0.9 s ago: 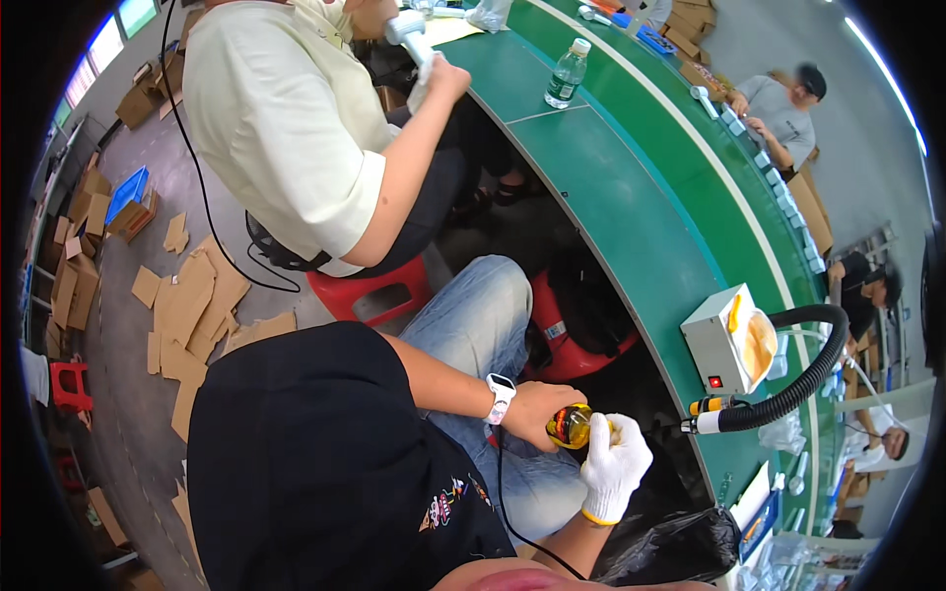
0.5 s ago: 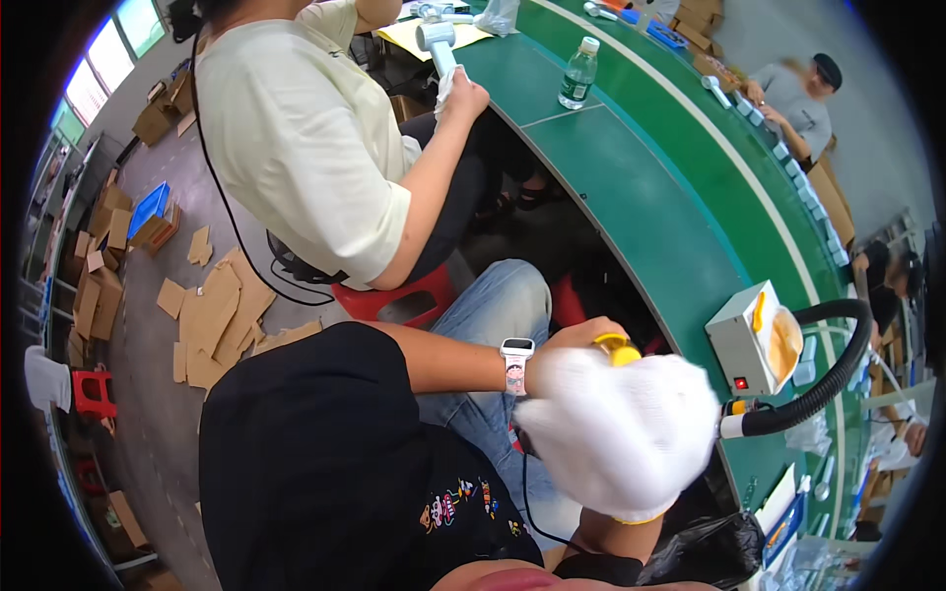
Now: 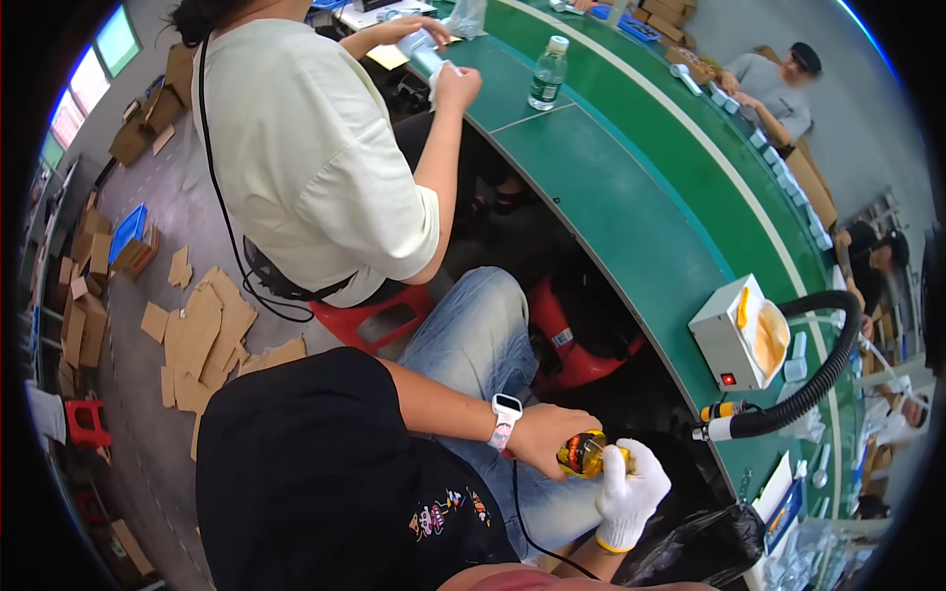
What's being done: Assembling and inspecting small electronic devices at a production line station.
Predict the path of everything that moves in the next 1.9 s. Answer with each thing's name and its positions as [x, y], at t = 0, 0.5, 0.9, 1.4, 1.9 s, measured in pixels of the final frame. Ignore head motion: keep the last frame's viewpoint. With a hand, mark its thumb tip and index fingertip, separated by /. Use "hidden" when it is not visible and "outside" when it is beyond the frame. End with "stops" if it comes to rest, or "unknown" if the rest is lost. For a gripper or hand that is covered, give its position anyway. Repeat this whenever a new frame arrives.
yellow-labeled drink bottle with yellow cap: [585, 454] [569, 483] [571, 456] [585, 445] [595, 445]
left hand: [566, 477]/[595, 436] [552, 505]/[599, 497] [545, 485]/[598, 456] [522, 463]/[577, 444] [563, 462]/[613, 426]
right hand: [616, 450]/[622, 445] [642, 487]/[653, 469] [624, 479]/[637, 458] [617, 462]/[622, 458] [618, 469]/[636, 446]

